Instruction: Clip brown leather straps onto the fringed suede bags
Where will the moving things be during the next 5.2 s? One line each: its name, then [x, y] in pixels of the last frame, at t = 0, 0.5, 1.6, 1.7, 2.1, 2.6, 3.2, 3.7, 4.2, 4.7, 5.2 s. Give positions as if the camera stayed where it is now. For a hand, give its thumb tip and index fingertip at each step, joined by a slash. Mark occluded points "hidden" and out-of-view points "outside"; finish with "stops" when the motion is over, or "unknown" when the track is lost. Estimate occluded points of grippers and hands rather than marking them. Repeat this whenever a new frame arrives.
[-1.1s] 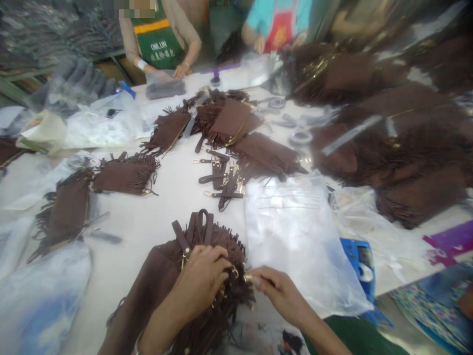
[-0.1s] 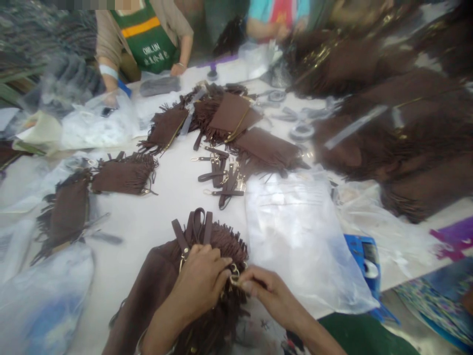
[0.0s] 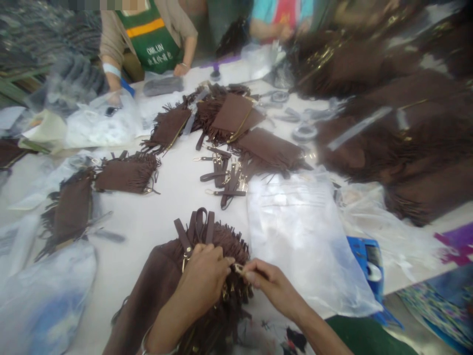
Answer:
brown leather strap with gold clasp: [241, 270] [239, 280] [261, 250] [222, 234] [202, 224] stops
brown leather strap with gold clasp: [230, 193] [230, 193] [230, 193] [230, 193] [233, 197] [237, 203] [253, 263] [252, 275] [257, 272] [253, 277] [252, 268]
left hand: [227, 267]/[234, 266] [227, 266]/[231, 270] [233, 271]/[232, 270] [241, 279]/[244, 279] [232, 262]/[230, 268] [226, 258]/[232, 250] [238, 269]/[235, 277] [235, 266]/[235, 274] [236, 269]/[236, 274] [233, 267]/[234, 274] [230, 266]/[233, 273]
right hand: [247, 276]/[245, 282] [242, 279]/[244, 285] [246, 253]/[250, 249] [221, 252]/[223, 244] [193, 207]/[194, 208] [216, 203]/[217, 197] [256, 263]/[249, 272] [251, 276]/[248, 283] [255, 272]/[253, 279] [250, 274]/[250, 281] [252, 269]/[248, 274]

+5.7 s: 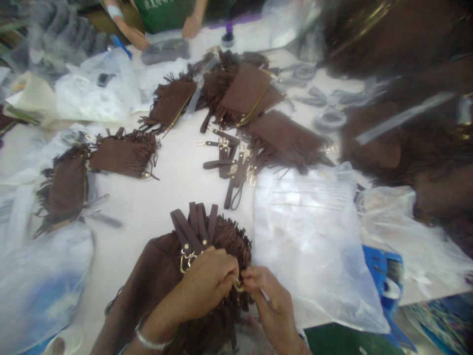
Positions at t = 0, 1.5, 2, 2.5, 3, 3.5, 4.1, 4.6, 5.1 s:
brown leather strap with gold clasp: hidden [222, 184] [226, 184] [231, 199] [230, 197] [262, 242] [270, 266] [279, 335] [254, 274]
right hand: [253, 282]/[243, 285] [234, 195]/[232, 197] [231, 192]/[231, 189] [244, 199]/[243, 202] [226, 205]/[226, 207] [257, 213]/[252, 221] [269, 265]/[259, 261] [253, 274]/[253, 281] [249, 276]/[249, 282]

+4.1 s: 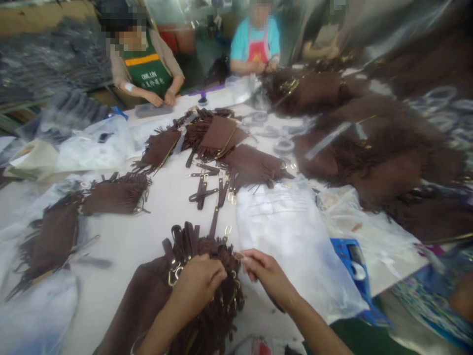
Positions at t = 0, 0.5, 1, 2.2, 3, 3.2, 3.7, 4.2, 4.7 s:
brown leather strap with gold clasp: [248, 264] [265, 332] [237, 278] [233, 277] [232, 278] [231, 279] [239, 281] [210, 241] [208, 238]
left hand: [223, 274]/[222, 283] [216, 273]/[219, 277] [224, 281]/[229, 282] [221, 271]/[223, 283] [219, 272]/[220, 283] [218, 271]/[219, 282] [228, 275]/[223, 280] [229, 284]/[235, 278] [219, 268]/[218, 277]
right hand: [244, 261]/[238, 263] [236, 277]/[239, 287] [232, 278]/[234, 285] [236, 281]/[230, 282] [236, 280]/[229, 281] [236, 282]/[227, 282] [242, 287]/[236, 275] [211, 240]/[212, 241] [220, 232]/[224, 228]

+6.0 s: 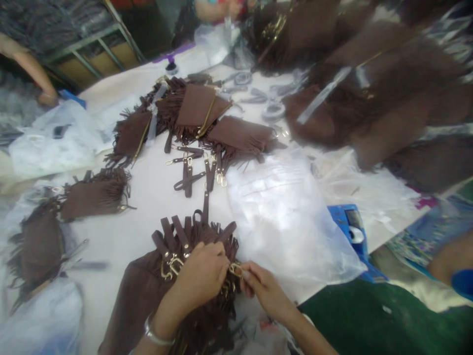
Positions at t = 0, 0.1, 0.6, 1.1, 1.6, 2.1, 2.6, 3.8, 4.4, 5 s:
brown leather strap with gold clasp: [242, 274] [243, 273] [243, 272] [246, 278] [269, 287] [276, 286] [239, 243] [202, 229] hidden hidden
brown leather strap with gold clasp: [205, 207] [205, 207] [205, 207] [205, 207] [205, 207] [205, 207] [205, 207] [219, 214] [257, 264] [246, 268]
left hand: [226, 261]/[225, 272] [228, 262]/[226, 273] [227, 264]/[229, 273] [225, 263]/[228, 273] [228, 263]/[228, 274] [228, 262]/[228, 271] [237, 272]/[237, 275] [234, 263]/[228, 265] [229, 262]/[238, 267] [233, 264]/[233, 269]
right hand: [244, 270]/[241, 282] [244, 271]/[242, 283] [243, 273]/[243, 287] [237, 273]/[245, 286] [243, 275]/[240, 280] [245, 265]/[245, 263] [215, 229]/[210, 245] [203, 198]/[206, 191] [251, 263]/[251, 276] [250, 271]/[248, 280]

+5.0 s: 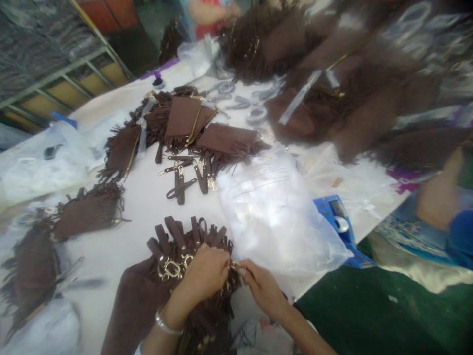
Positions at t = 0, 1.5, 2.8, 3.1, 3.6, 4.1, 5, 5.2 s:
brown leather strap with gold clasp: [240, 268] [240, 270] [220, 230] [220, 230] hidden hidden hidden hidden
brown leather strap with gold clasp: [181, 188] [181, 188] [185, 203] [203, 196] [224, 212] [244, 268] [238, 296] [233, 289]
left hand: [225, 264]/[226, 270] [225, 260]/[225, 269] [231, 254]/[225, 261] [235, 251]/[228, 261] [221, 252]/[219, 263] [224, 251]/[213, 266] [208, 259]/[206, 269] [207, 261]/[206, 271]
right hand: [242, 269]/[241, 279] [238, 269]/[232, 273] [189, 199]/[186, 198] [202, 198]/[199, 198] [199, 203]/[202, 201] [244, 261]/[244, 274] [228, 301]/[228, 301] [227, 291]/[225, 297]

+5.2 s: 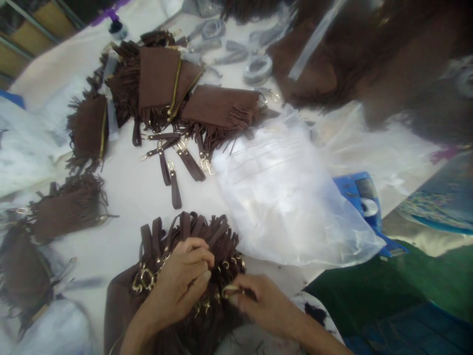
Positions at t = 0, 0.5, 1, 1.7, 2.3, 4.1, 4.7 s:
brown leather strap with gold clasp: [242, 292] [229, 271] [230, 269] [222, 265] [223, 267] [223, 268] [229, 257]
left hand: [208, 271]/[208, 283] [214, 263]/[213, 276] [212, 262]/[213, 274] [209, 263]/[214, 273] [209, 263]/[216, 270] [215, 265]/[217, 266] [211, 265]/[216, 272]
right hand: [236, 300]/[234, 306] [227, 275]/[225, 279] [225, 269]/[230, 275] [230, 265]/[231, 271] [233, 265]/[228, 270] [235, 266]/[227, 267] [227, 269]/[225, 266]

